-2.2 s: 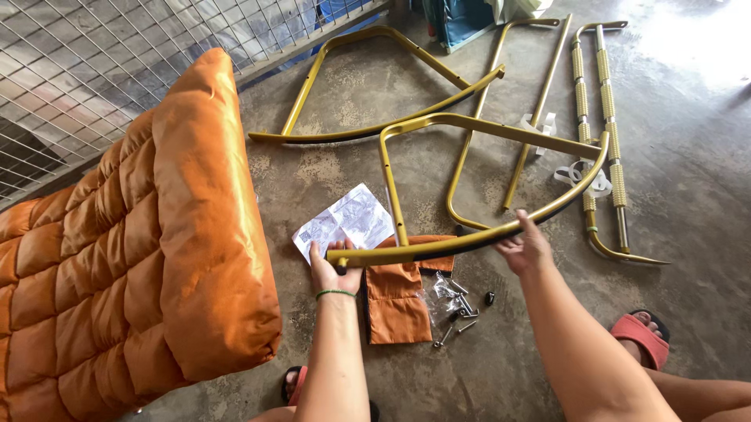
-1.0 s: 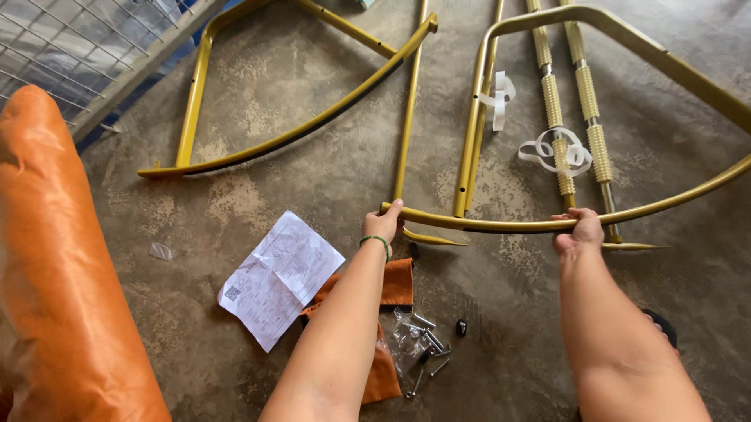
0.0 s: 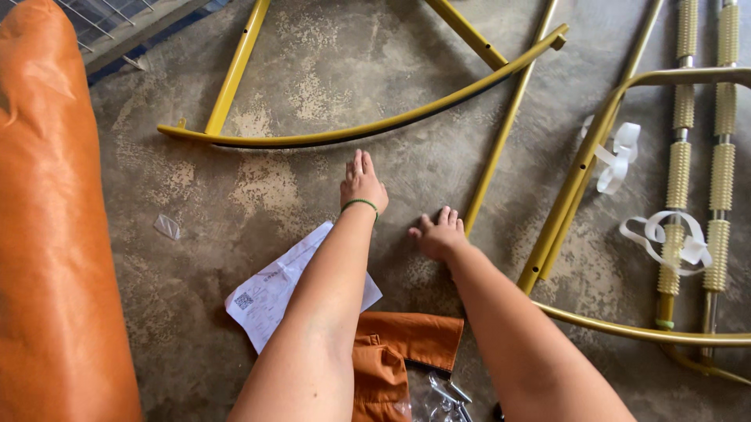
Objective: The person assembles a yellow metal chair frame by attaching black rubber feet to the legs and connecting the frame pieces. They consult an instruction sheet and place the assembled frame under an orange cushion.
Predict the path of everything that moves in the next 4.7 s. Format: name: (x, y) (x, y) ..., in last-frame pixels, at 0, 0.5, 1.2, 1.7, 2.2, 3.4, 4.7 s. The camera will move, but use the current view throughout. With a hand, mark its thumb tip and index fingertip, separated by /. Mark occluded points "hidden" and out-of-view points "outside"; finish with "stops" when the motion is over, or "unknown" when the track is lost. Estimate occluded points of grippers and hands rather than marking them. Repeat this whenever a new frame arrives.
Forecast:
yellow metal rocker side frame: (375, 127) (360, 158) (425, 185) (521, 326) (393, 400) outside outside
black rubber end cap: (499, 413) (499, 413) (499, 413) (499, 413) (499, 413) (635, 415) hidden
left hand: (379, 184)/(362, 151) (363, 167)/(364, 149) (371, 209)/(362, 186) (512, 277)/(560, 243) (473, 363)/(505, 350) (416, 360)/(450, 348) outside/(711, 359)
right hand: (411, 228)/(427, 210) (405, 250)/(424, 217) (582, 174)/(594, 125) (686, 283)/(688, 235) (524, 366)/(516, 344) (598, 361)/(610, 351) outside

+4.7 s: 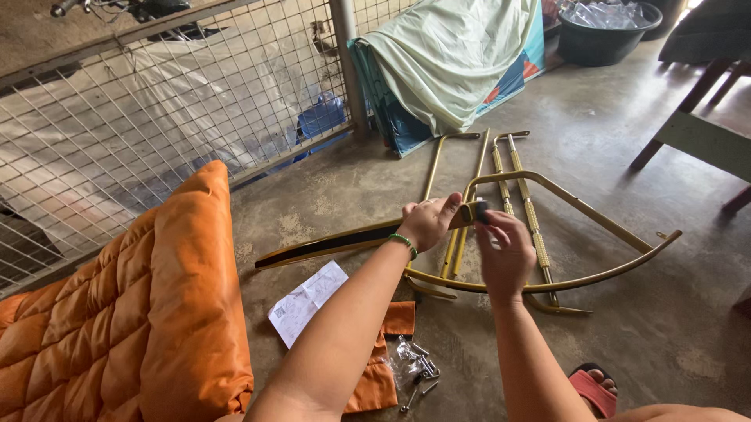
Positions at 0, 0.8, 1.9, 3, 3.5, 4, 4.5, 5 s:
yellow metal rocker side frame: (352, 237) (347, 242) (337, 239) (338, 234) (340, 228) (345, 231) (367, 241) (419, 257)
black rubber end cap: (481, 212) (461, 232) (444, 232) (441, 230) (443, 222) (454, 223) (482, 227) (568, 202)
left hand: (458, 202)/(456, 209) (473, 213)/(436, 229) (427, 198)/(423, 224) (402, 202)/(422, 223) (411, 194)/(430, 215) (414, 197)/(432, 212) (316, 228)/(295, 231) (315, 273)/(325, 271)
right hand: (480, 225)/(487, 217) (471, 234)/(467, 219) (510, 191)/(479, 191) (525, 139)/(521, 118) (510, 156)/(515, 131) (468, 225)/(428, 218) (457, 216)/(448, 215) (561, 199)/(545, 205)

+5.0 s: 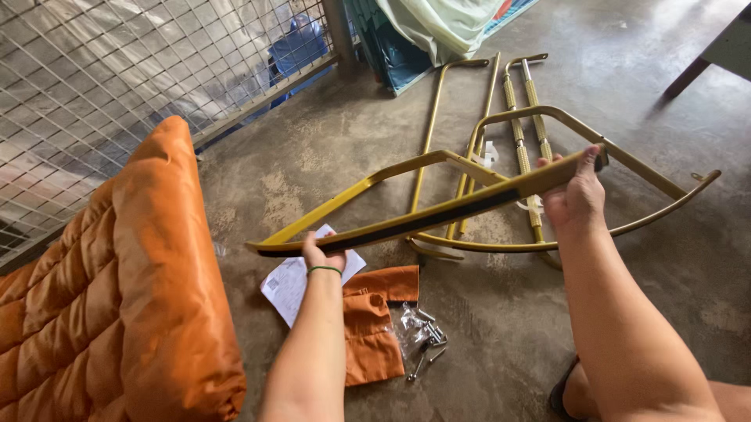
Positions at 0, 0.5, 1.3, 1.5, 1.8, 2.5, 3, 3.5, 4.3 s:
yellow metal rocker side frame: (422, 218) (439, 202) (463, 172) (473, 155) (476, 162) (478, 147) (499, 142) (508, 131) (437, 137)
black rubber end cap: hidden hidden hidden hidden hidden (451, 274) (493, 216) (459, 216) (360, 195)
left hand: (310, 235)/(320, 233) (397, 206)/(400, 210) (374, 233)/(382, 227) (366, 247)/(385, 237) (383, 241)/(407, 258) (405, 223)/(424, 234) (448, 207)/(457, 206) (453, 179)/(465, 169) (334, 165)/(377, 161)
right hand: (597, 149)/(574, 155) (473, 186)/(481, 189) (424, 194)/(462, 180) (449, 179)/(477, 167) (455, 238)/(453, 232) (442, 271)/(447, 270) (494, 224)/(498, 208) (458, 232)/(468, 209) (368, 228)/(336, 180)

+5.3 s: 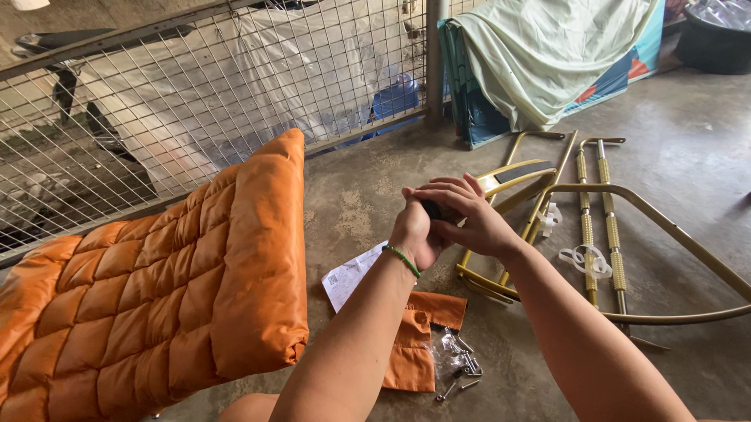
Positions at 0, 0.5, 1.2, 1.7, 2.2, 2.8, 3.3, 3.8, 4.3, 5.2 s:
yellow metal rocker side frame: (499, 178) (490, 173) (494, 171) (490, 169) (485, 177) (474, 192) (479, 188) (485, 197) (491, 199) (484, 208)
black rubber end cap: (431, 209) (421, 205) (411, 197) (408, 198) (391, 208) (384, 223) (394, 222) (394, 231) (394, 241) (366, 260)
left hand: (408, 183)/(454, 188) (407, 195)/(430, 195) (397, 193)/(414, 176) (393, 191)/(414, 184) (383, 195)/(398, 185) (342, 180)/(345, 181) (363, 168)/(355, 157) (374, 173)/(361, 157) (384, 233)/(406, 224) (362, 256)/(377, 243)
right hand: (430, 228)/(416, 194) (419, 223)/(409, 188) (406, 216)/(414, 154) (406, 215)/(413, 150) (427, 211)/(412, 171) (421, 214)/(413, 200) (425, 220)/(415, 209) (425, 232)/(415, 220) (433, 232)/(426, 221) (479, 237)/(496, 214)

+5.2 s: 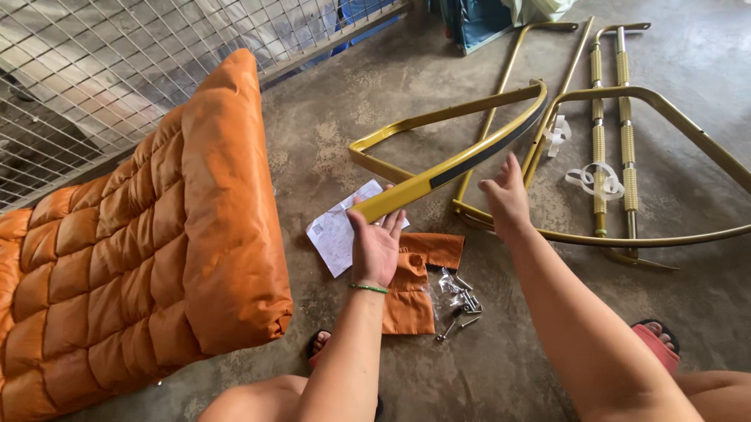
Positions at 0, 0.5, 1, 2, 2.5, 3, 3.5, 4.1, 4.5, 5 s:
yellow metal rocker side frame: (487, 147) (462, 165) (503, 158) (450, 172) (397, 169) (370, 179) (383, 170) (384, 160) (389, 153) (392, 158)
black rubber end cap: hidden hidden (705, 53) (657, 157) (554, 200) (507, 233) (523, 216) hidden hidden hidden
black rubber end cap: (353, 217) (296, 240) hidden hidden hidden hidden hidden hidden hidden hidden
black rubber foot cap: hidden hidden hidden hidden hidden (445, 299) (457, 240) (491, 197) (487, 183) hidden
left hand: (348, 215)/(365, 196) (296, 235)/(317, 221) (308, 208)/(328, 211) (419, 164)/(430, 177) (439, 226)/(447, 247) (445, 313)/(449, 309) (452, 241)/(453, 234) (483, 205)/(488, 190) (485, 182)/(488, 171) (474, 180)/(469, 190)
right hand: (481, 179)/(501, 149) (467, 155)/(464, 158) (560, 113)/(551, 119) (555, 164)/(548, 152) (501, 194)/(489, 188) (452, 233)/(451, 221) (507, 219)/(487, 206) (523, 191)/(485, 186) (517, 182)/(480, 175) (491, 173)/(488, 166)

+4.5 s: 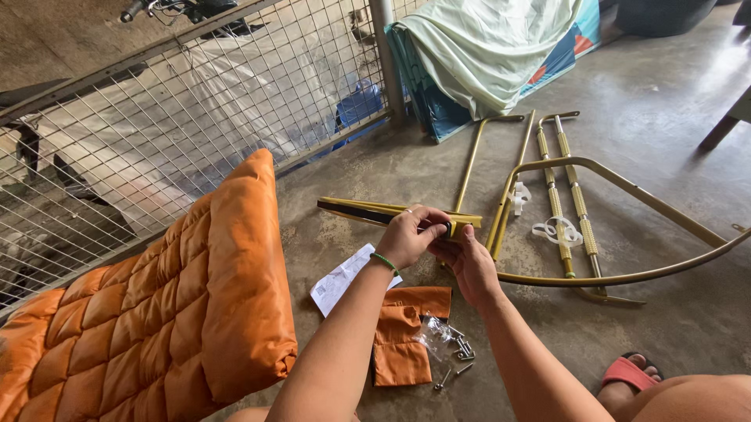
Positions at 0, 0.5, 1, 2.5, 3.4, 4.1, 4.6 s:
yellow metal rocker side frame: (370, 212) (373, 217) (369, 218) (364, 217) (346, 233) (320, 246) (323, 241)
black rubber foot cap: (446, 229) hidden hidden hidden (426, 263) (392, 311) hidden
left hand: (444, 228)/(446, 220) (438, 229)/(439, 239) (424, 239)/(449, 231) (420, 233)/(441, 227) (387, 239)/(377, 237) (387, 289)/(389, 292) (395, 291)/(399, 295)
right hand: (469, 227)/(443, 224) (449, 221)/(448, 217) (432, 230)/(443, 221) (430, 225)/(438, 220) (449, 236)/(422, 247) (401, 296)/(392, 289) (416, 295)/(411, 295)

